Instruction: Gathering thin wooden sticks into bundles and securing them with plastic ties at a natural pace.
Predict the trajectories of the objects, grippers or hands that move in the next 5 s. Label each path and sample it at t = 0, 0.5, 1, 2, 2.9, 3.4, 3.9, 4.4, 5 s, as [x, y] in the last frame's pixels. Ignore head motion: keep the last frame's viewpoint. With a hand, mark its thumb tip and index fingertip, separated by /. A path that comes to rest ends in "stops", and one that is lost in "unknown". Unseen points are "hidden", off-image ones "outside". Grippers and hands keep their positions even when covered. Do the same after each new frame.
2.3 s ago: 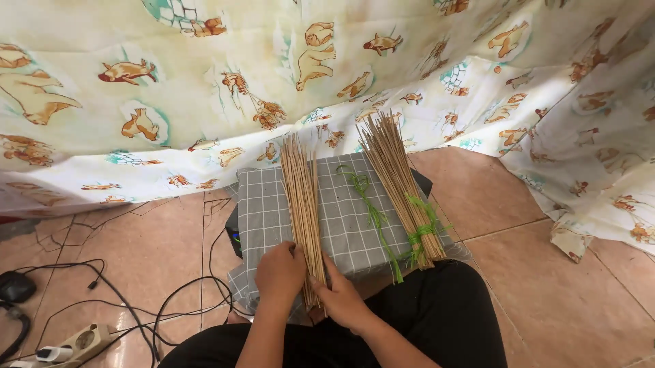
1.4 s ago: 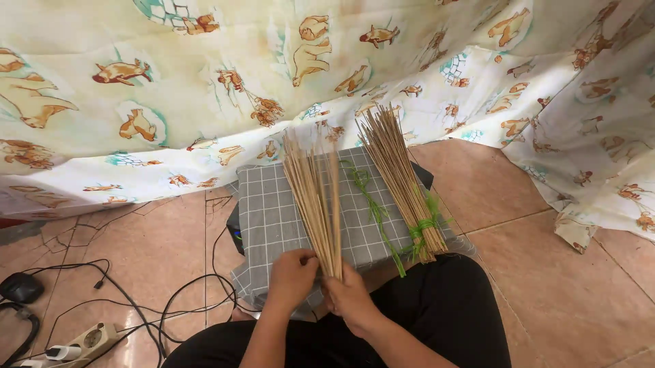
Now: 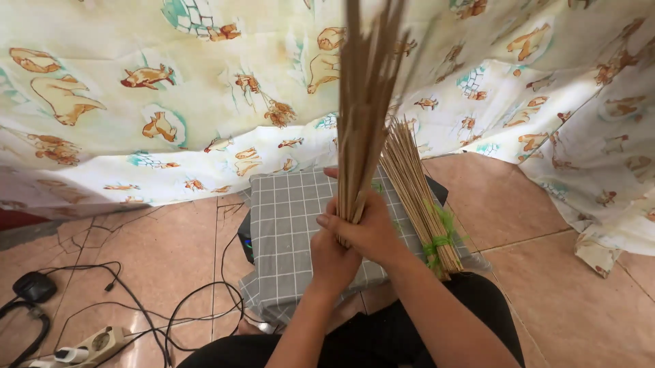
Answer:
bundle of thin wooden sticks: [358, 153] [372, 155] [350, 155] [330, 126] [364, 136] [375, 158] [308, 147] [294, 157] [250, 181]
green plastic tie: [378, 188] [378, 188] [378, 188] [378, 188] [390, 218] [374, 246] [371, 265] [376, 215] [347, 224]
left hand: [360, 228]/[354, 222] [357, 227]/[343, 209] [347, 224]/[344, 225] [362, 212]/[365, 204] [358, 212]/[360, 206] [362, 247]/[353, 228] [321, 228]/[321, 239] [314, 223]/[315, 236] [316, 224]/[321, 227]
right hand: [318, 221]/[325, 187] [322, 217]/[334, 182] [352, 211]/[369, 179] [401, 249]/[400, 232] [378, 184]/[378, 179] [373, 246]/[364, 237] [402, 226]/[390, 213] [445, 202]/[434, 199] [353, 260]/[347, 249]

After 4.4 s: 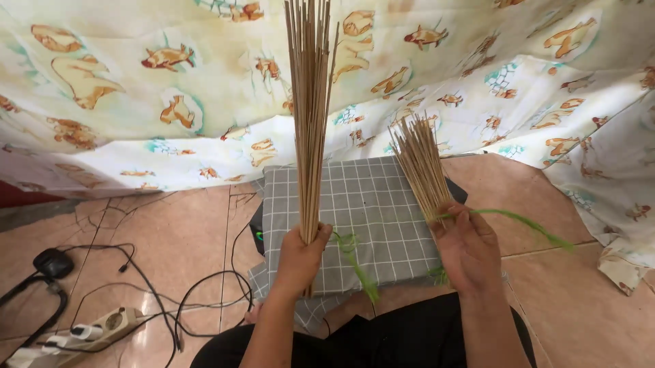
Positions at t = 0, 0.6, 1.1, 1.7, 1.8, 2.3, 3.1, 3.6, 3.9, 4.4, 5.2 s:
bundle of thin wooden sticks: [310, 153] [263, 176] [289, 181] [221, 246] [224, 258] [300, 323] [191, 349] [165, 272] [187, 282] [182, 284] [213, 349]
green plastic tie: [394, 225] [361, 230] [373, 253] [373, 256] [376, 257] [428, 234] [412, 238] [361, 257] [422, 292] [429, 321] [432, 295]
left hand: [325, 224]/[325, 238] [327, 226]/[332, 228] [354, 237]/[369, 231] [343, 293]/[341, 287] [344, 294]/[340, 292] [415, 282]/[402, 275] [409, 348]/[422, 339] [321, 235]/[314, 231] [357, 283]/[351, 282] [356, 287]/[349, 290] [393, 317]/[376, 298]
right hand: [466, 214]/[454, 210] [363, 265]/[357, 253] [353, 295]/[349, 286] [364, 311]/[368, 305] [368, 310]/[368, 300] [507, 265]/[416, 235] [443, 221]/[438, 157] [410, 322]/[400, 317] [405, 229]/[392, 220] [421, 258]/[408, 247] [399, 309]/[387, 308]

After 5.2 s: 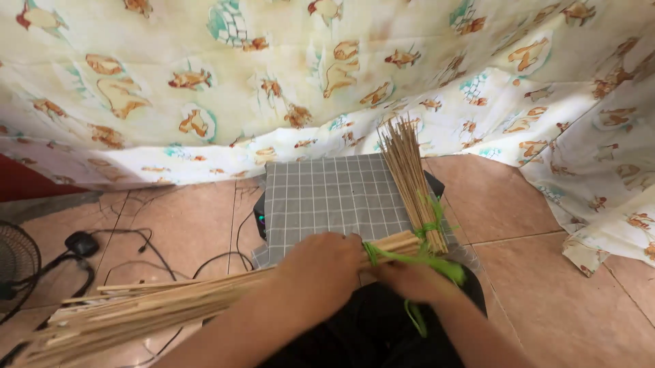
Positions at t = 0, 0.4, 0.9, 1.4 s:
bundle of thin wooden sticks: [220, 293] [208, 270] [206, 288] [207, 281]
green plastic tie: [394, 258] [368, 265] [360, 255] [358, 246]
left hand: [360, 271]/[348, 258] [335, 259]/[328, 260] [337, 264]/[328, 261] [328, 253]/[322, 254]
right hand: [369, 272]/[361, 273] [396, 285]/[398, 287] [372, 322]/[371, 327] [372, 322]/[374, 322]

